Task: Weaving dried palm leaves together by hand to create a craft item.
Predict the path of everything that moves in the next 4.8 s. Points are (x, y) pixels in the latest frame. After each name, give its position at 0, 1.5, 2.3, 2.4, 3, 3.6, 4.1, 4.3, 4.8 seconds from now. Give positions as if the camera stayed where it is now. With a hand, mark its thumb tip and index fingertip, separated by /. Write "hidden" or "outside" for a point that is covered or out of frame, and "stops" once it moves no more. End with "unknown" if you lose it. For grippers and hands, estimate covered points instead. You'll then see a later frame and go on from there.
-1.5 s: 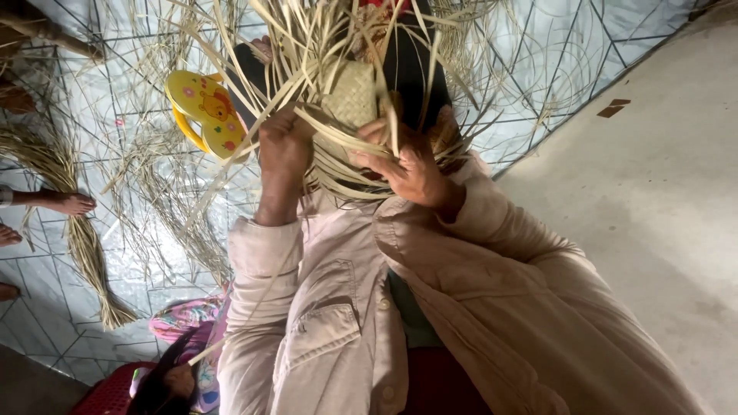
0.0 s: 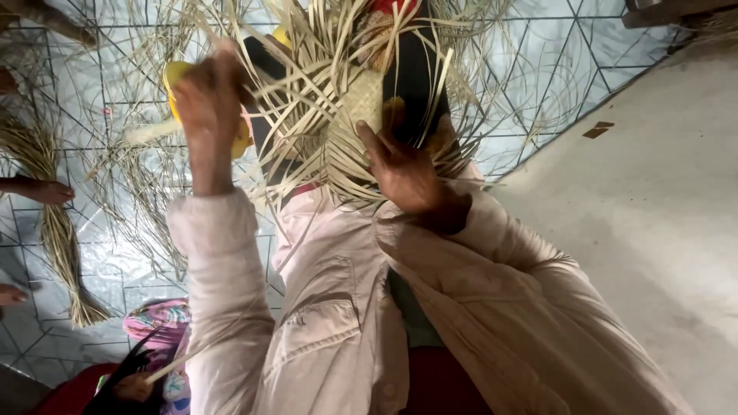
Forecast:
left hand: (234, 53)/(250, 90) (329, 134)/(331, 133) (342, 145)/(337, 147) (342, 146)/(340, 151) (333, 144)/(336, 140) (328, 139)/(335, 136) (316, 136)/(319, 134) (314, 131)/(315, 150) (312, 141)/(319, 135)
right hand: (382, 161)/(366, 135) (363, 159)/(363, 149) (357, 109)/(354, 118) (350, 114)/(354, 119) (377, 123)/(358, 121) (400, 165)/(397, 160) (267, 264)/(266, 270) (250, 247)/(248, 251) (250, 250)/(249, 251)

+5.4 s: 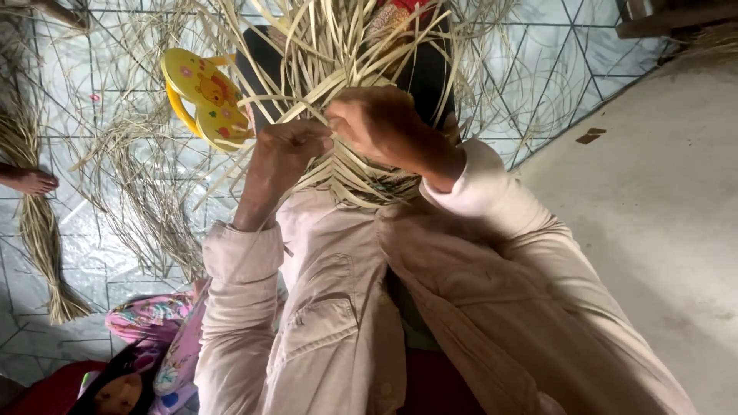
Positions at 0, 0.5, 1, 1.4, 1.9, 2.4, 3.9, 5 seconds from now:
partly woven palm-leaf basket: (352, 118) (345, 106) (331, 104) (341, 119) (341, 119) (337, 113) (352, 118) (361, 121)
left hand: (322, 149)/(332, 138) (327, 137)/(323, 129) (314, 123)/(322, 115) (326, 142)/(331, 130) (320, 137)/(318, 137) (307, 129)/(317, 128) (331, 143)/(333, 148) (342, 127)/(340, 133)
right hand: (337, 118)/(334, 118) (302, 115)/(322, 118) (292, 121)/(307, 121) (270, 44)/(276, 51) (306, 116)/(316, 117) (327, 140)/(331, 145) (339, 107)/(349, 122) (394, 127)/(382, 120)

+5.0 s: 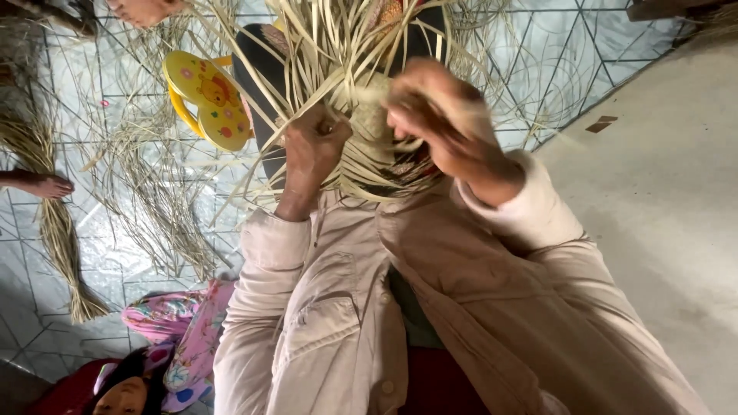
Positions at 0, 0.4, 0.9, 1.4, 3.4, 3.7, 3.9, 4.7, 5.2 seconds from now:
left hand: (344, 119)/(341, 126) (341, 120)/(338, 130) (348, 123)/(341, 126) (345, 122)/(340, 128) (229, 36)/(243, 47) (348, 129)/(341, 123) (360, 129)/(357, 127) (316, 139)/(317, 143) (318, 144)/(319, 147)
right hand: (393, 118)/(381, 110) (360, 132)/(377, 123) (336, 98)/(342, 106) (354, 107)/(359, 90) (398, 152)/(405, 115) (367, 139)/(387, 134) (360, 100)/(373, 94) (317, 152)/(313, 146) (321, 122)/(329, 121)

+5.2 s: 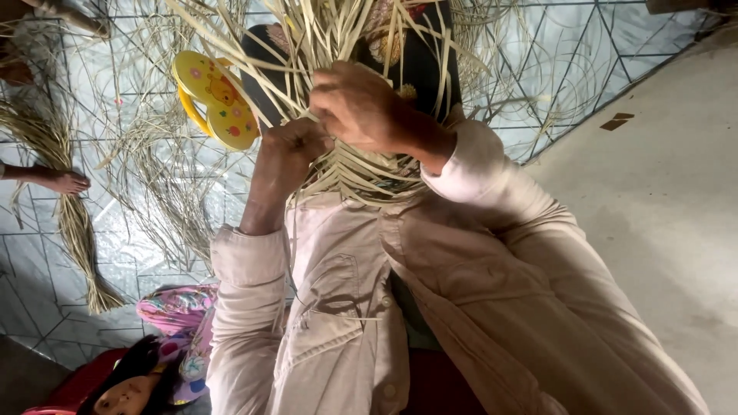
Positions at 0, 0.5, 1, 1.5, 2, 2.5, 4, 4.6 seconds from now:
partly woven palm-leaf basket: (355, 113) (356, 111) (355, 112) (359, 114) (363, 110) (357, 92) (367, 101) (364, 100)
left hand: (324, 144)/(325, 147) (328, 132)/(334, 132) (327, 137)/(331, 129) (345, 143)/(347, 133) (354, 142)/(360, 129) (372, 137)/(364, 136) (351, 120)/(346, 117) (341, 114)/(345, 128)
right hand: (327, 122)/(334, 122) (352, 148)/(357, 152) (362, 120)/(359, 129) (372, 124)/(380, 131) (380, 136)/(396, 153) (420, 132)/(388, 125) (345, 83)/(354, 82) (386, 114)/(388, 117)

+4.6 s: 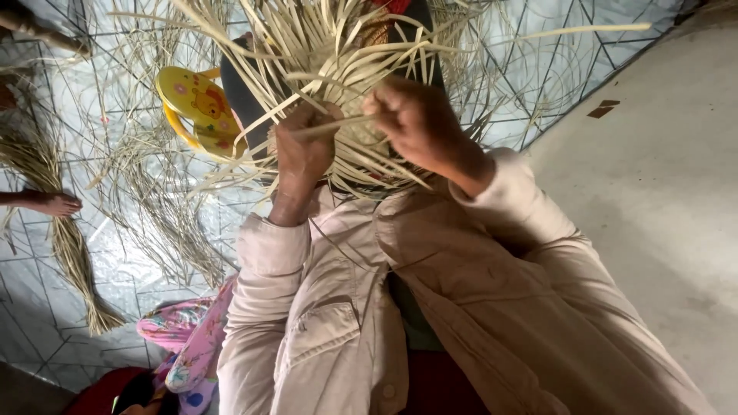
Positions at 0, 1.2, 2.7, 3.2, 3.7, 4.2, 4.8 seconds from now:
left hand: (327, 116)/(332, 130) (341, 117)/(327, 132) (341, 100)/(332, 104) (311, 79)/(314, 81) (266, 93)/(263, 96) (327, 123)/(326, 117) (330, 126)/(337, 113)
right hand: (371, 114)/(373, 117) (341, 115)/(337, 98) (407, 262)/(358, 227) (408, 117)/(395, 115) (367, 145)/(367, 127) (351, 120)/(356, 104) (349, 79)/(363, 88)

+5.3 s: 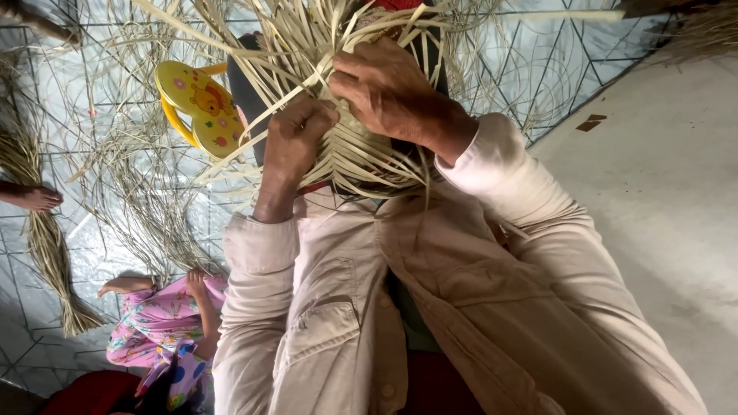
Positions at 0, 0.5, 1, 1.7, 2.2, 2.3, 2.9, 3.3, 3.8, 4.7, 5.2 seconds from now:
partly woven palm-leaf basket: (349, 101) (349, 97) (358, 98) (357, 96) (362, 96) (364, 97) (347, 99) (345, 100) (349, 103) (350, 98) (341, 97)
left hand: (331, 117)/(330, 122) (336, 108)/(321, 122) (341, 99)/(336, 109) (350, 101)/(345, 98) (352, 97)/(346, 105) (354, 95)/(344, 95) (332, 127)/(337, 119) (332, 131)/(327, 123) (295, 186)/(298, 175) (324, 120)/(329, 119) (336, 119)/(337, 121)
right hand: (348, 83)/(350, 93) (332, 83)/(347, 87) (377, 101)/(371, 117) (383, 105)/(388, 106) (418, 140)/(410, 132) (419, 128)/(413, 124) (362, 119)/(361, 115) (339, 112)/(343, 114) (356, 109)/(369, 111) (340, 118)/(342, 113) (344, 100)/(347, 96)

